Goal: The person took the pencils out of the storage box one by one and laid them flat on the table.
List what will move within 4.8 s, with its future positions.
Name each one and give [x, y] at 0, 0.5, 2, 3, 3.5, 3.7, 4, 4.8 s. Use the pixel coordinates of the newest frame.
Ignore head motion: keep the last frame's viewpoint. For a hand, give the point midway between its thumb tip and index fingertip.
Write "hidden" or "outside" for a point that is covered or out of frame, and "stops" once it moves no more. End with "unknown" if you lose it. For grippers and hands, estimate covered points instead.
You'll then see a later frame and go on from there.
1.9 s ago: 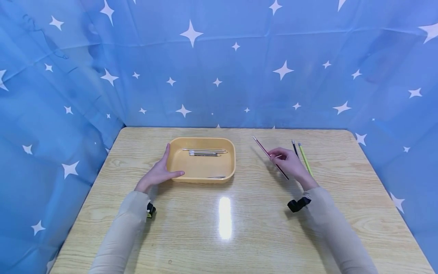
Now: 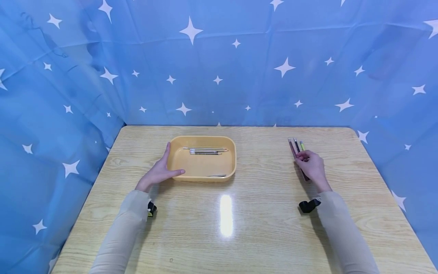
right hand: [303, 157] [304, 157] [262, 152] [228, 148] [218, 150] [215, 150] [210, 152] [210, 156]

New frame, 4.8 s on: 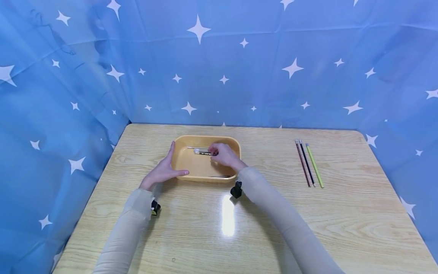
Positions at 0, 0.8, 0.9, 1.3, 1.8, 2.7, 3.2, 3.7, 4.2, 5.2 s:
short black pencil: [209, 154] [209, 159] [209, 159] [209, 157] [209, 153] [217, 143] [235, 144] [254, 151] [277, 154] [315, 159]
right hand: [215, 156] [216, 159] [216, 158] [215, 158] [214, 154] [223, 144] [242, 146] [261, 152] [284, 154] [320, 158]

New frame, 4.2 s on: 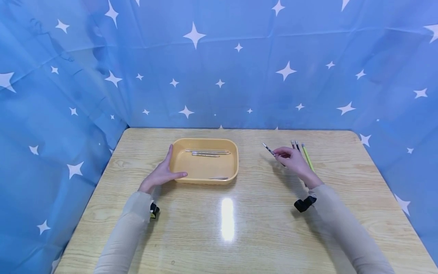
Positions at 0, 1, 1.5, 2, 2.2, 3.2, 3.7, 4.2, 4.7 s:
short black pencil: [274, 155] [311, 159] [315, 162] stops
right hand: [280, 155] [316, 158] [321, 162] [321, 163] [322, 161] [299, 152] [277, 149] [261, 145] [243, 141]

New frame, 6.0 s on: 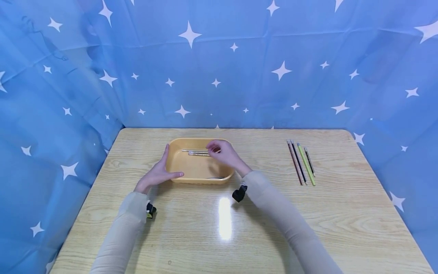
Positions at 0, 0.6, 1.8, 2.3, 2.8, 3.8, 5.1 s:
short wooden pencil: [203, 155] [203, 155] [203, 160] [203, 161] [203, 159] [206, 153] [232, 158]
right hand: [213, 150] [205, 156] [205, 160] [206, 160] [206, 158] [210, 153] [237, 157]

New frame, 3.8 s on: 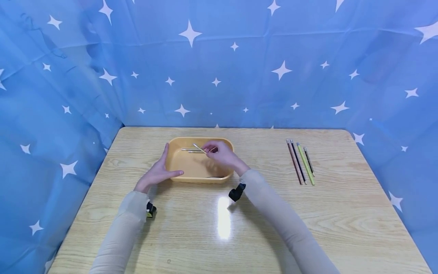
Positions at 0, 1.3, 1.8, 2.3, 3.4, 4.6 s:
short wooden pencil: [205, 152] [231, 157] [247, 163] [268, 167] [311, 161] [315, 161]
right hand: [210, 152] [237, 157] [254, 163] [274, 167] [317, 160] [322, 159]

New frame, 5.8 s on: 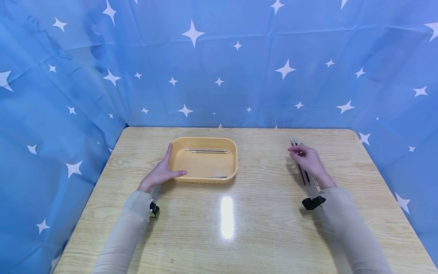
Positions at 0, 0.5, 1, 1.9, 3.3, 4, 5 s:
right hand: [296, 151] [284, 149] [268, 147] [233, 146] [212, 152] [211, 159] [211, 154]

